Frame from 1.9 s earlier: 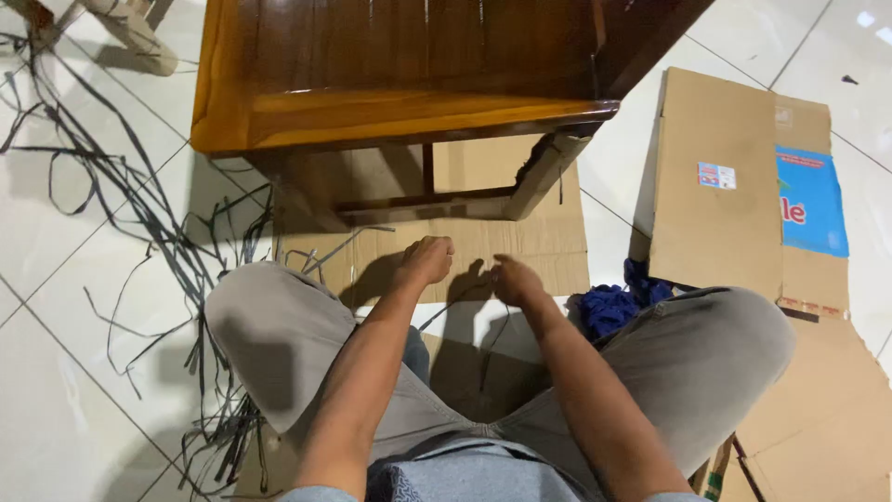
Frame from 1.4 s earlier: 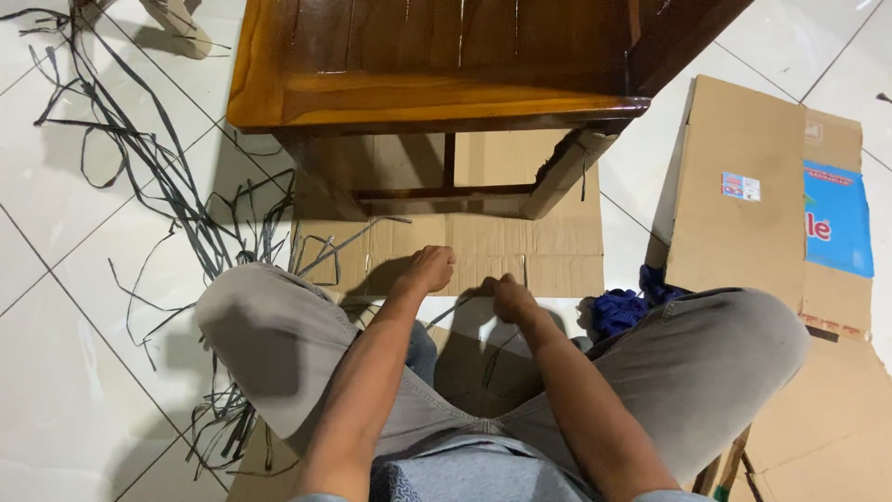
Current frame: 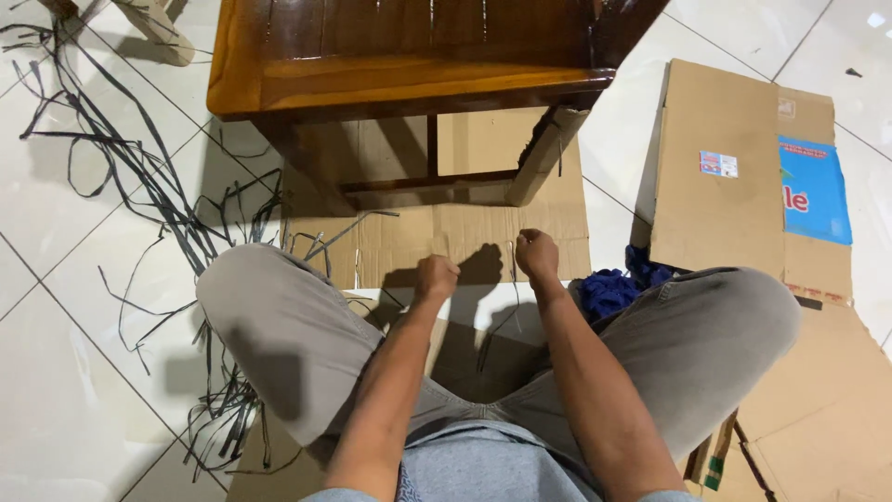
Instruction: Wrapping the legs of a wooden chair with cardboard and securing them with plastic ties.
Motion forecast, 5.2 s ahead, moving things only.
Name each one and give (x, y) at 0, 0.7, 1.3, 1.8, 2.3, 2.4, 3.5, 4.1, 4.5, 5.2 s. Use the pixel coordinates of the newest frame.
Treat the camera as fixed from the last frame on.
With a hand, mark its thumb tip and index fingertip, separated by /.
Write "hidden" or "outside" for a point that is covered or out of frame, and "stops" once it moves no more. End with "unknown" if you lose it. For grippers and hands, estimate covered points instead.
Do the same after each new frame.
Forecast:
short dark gray plastic tie: (440, 273) (440, 227) (483, 225) (497, 218) (509, 220) (506, 220) (503, 224) (495, 223) stops
left hand: (454, 276)/(459, 271) (441, 227)/(440, 221) (485, 216)/(484, 214) (494, 207)/(493, 213) (507, 222)/(507, 222) (511, 221)/(506, 222) (503, 220)/(504, 223) (494, 216)/(495, 221) (491, 214)/(491, 215) (481, 204)/(480, 209)
right hand: (521, 239)/(522, 236) (498, 238)/(496, 236) (493, 232)/(496, 240) (514, 219)/(507, 236) (517, 215)/(509, 234) (516, 217)/(507, 236) (504, 228)/(502, 237) (495, 235)/(492, 245) (489, 246)/(492, 253) (490, 237)/(491, 245)

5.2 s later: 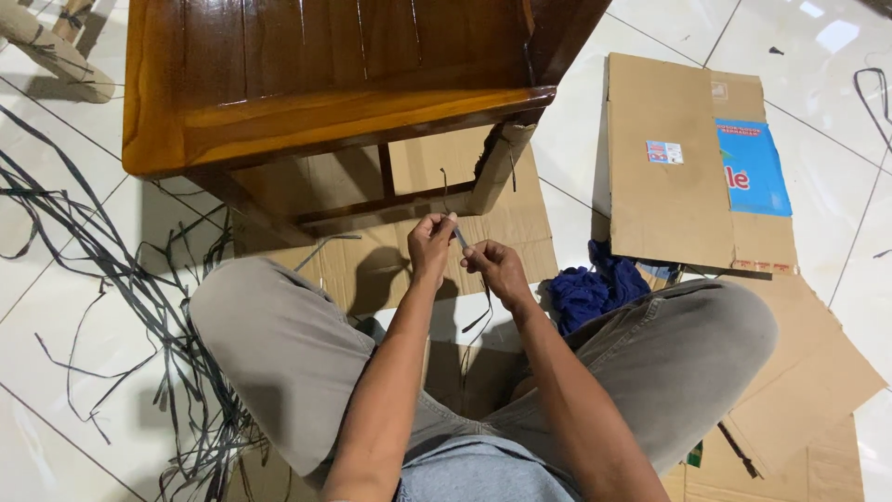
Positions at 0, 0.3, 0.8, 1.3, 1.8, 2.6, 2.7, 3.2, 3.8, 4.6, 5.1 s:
short dark gray plastic tie: (461, 238) (462, 238) (461, 237) (470, 236) (475, 238) (471, 234) (472, 230) (470, 231) (483, 213) (499, 157) (490, 175)
left hand: (452, 216)/(452, 221) (455, 216)/(453, 221) (451, 214)/(453, 221) (476, 236)/(468, 230) (474, 240)/(467, 223) (469, 228)/(467, 231) (475, 226)/(472, 231) (472, 222)/(471, 230) (453, 186)/(453, 191) (471, 173)/(465, 174) (463, 178)/(461, 178)
right hand: (464, 249)/(467, 257) (462, 252)/(468, 260) (469, 246)/(467, 255) (482, 241)/(487, 233) (484, 241)/(488, 232) (473, 248)/(474, 246) (474, 239)/(472, 242) (471, 240)/(469, 246) (510, 235)/(512, 244) (517, 155)/(519, 162) (520, 162)/(518, 168)

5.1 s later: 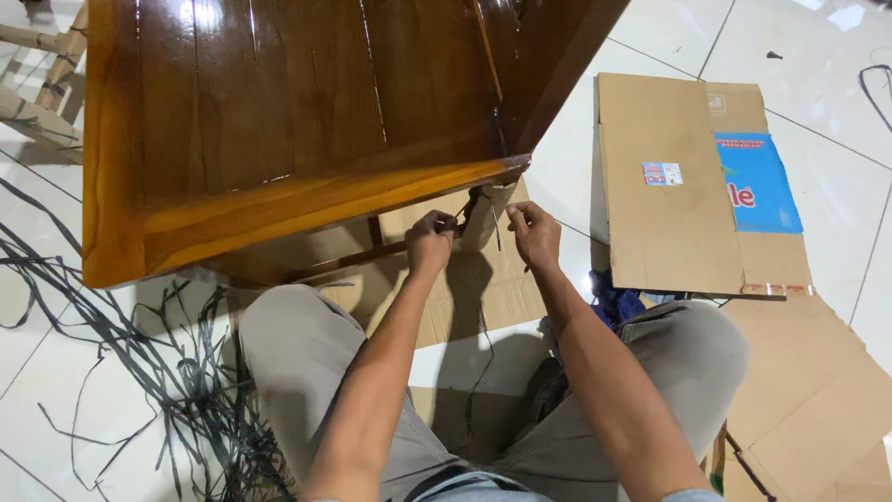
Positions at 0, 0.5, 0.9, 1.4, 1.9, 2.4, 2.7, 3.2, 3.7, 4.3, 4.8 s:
short dark gray plastic tie: (481, 220) (490, 246) (481, 259) (478, 266) (475, 272) (490, 272) (488, 274) (489, 261) stops
left hand: (454, 223)/(452, 224) (478, 238)/(475, 241) (476, 245)/(465, 246) (482, 257)/(480, 256) (483, 261)/(479, 262) (493, 273)/(490, 275) (494, 270)/(493, 272) (490, 272)/(493, 269) (476, 271)/(478, 259) (477, 272)/(482, 270) (478, 253)/(479, 260)
right hand: (510, 209)/(509, 213) (509, 249)/(506, 250) (484, 272)/(485, 269) (476, 284)/(476, 279) (473, 290)/(471, 288) (501, 282)/(495, 279) (494, 288)/(487, 288) (490, 262)/(496, 262) (497, 260)/(503, 260) (496, 265)/(500, 268) (490, 264)/(501, 273)

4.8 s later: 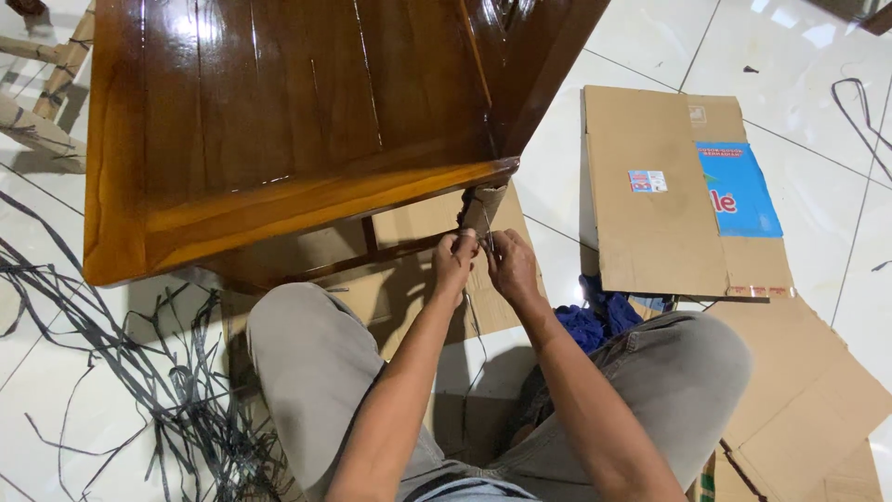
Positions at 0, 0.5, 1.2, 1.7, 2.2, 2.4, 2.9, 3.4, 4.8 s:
left hand: (471, 233)/(472, 241) (477, 240)/(478, 239) (481, 253)/(479, 242) (473, 247)/(473, 249) (468, 249)/(479, 247) (467, 249)/(476, 248) stops
right hand: (482, 242)/(492, 251) (487, 243)/(492, 240) (487, 248)/(493, 247) (501, 232)/(505, 234) (496, 219)/(504, 223) (497, 215)/(503, 219) (496, 221)/(498, 217) (494, 229)/(488, 209) (490, 226)/(487, 225)

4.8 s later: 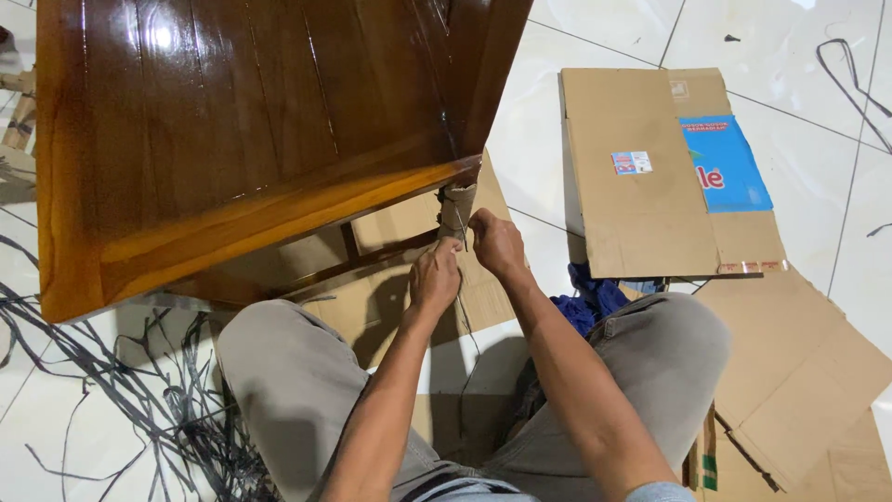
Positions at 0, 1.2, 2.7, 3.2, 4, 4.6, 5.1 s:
left hand: (447, 254)/(461, 246) (462, 247)/(463, 249) (458, 230)/(458, 237) (457, 227)/(457, 236) (462, 230)/(464, 232) (460, 237)/(468, 240) (455, 238)/(461, 232)

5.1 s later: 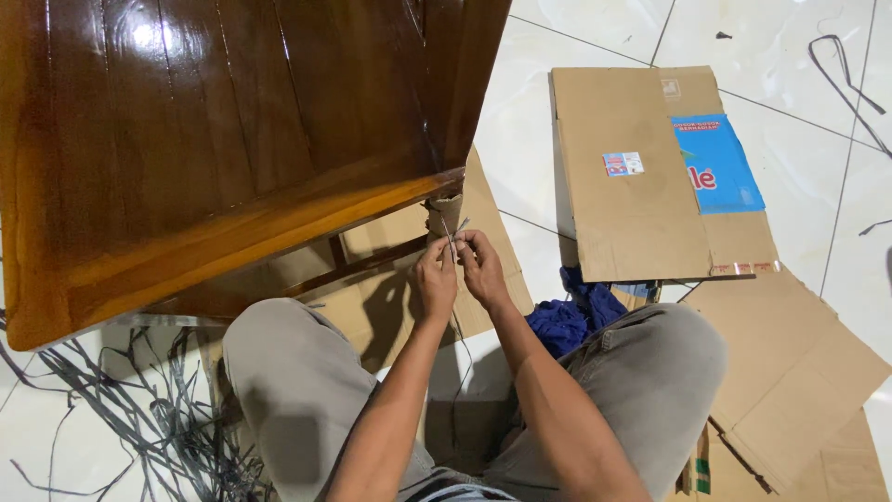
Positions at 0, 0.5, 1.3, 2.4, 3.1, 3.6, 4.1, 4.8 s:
left hand: (449, 248)/(455, 242) (446, 248)/(447, 244) (447, 249)/(445, 248) (435, 260)/(436, 258) (410, 306)/(412, 302) (403, 313)/(407, 308) (379, 346)/(378, 342) (310, 383)/(296, 379)
right hand: (460, 241)/(456, 237) (460, 243)/(458, 242) (481, 229)/(486, 241) (465, 274)/(468, 277) (455, 366)/(465, 337) (418, 353)/(417, 345) (395, 372)/(396, 366) (396, 383)/(388, 370)

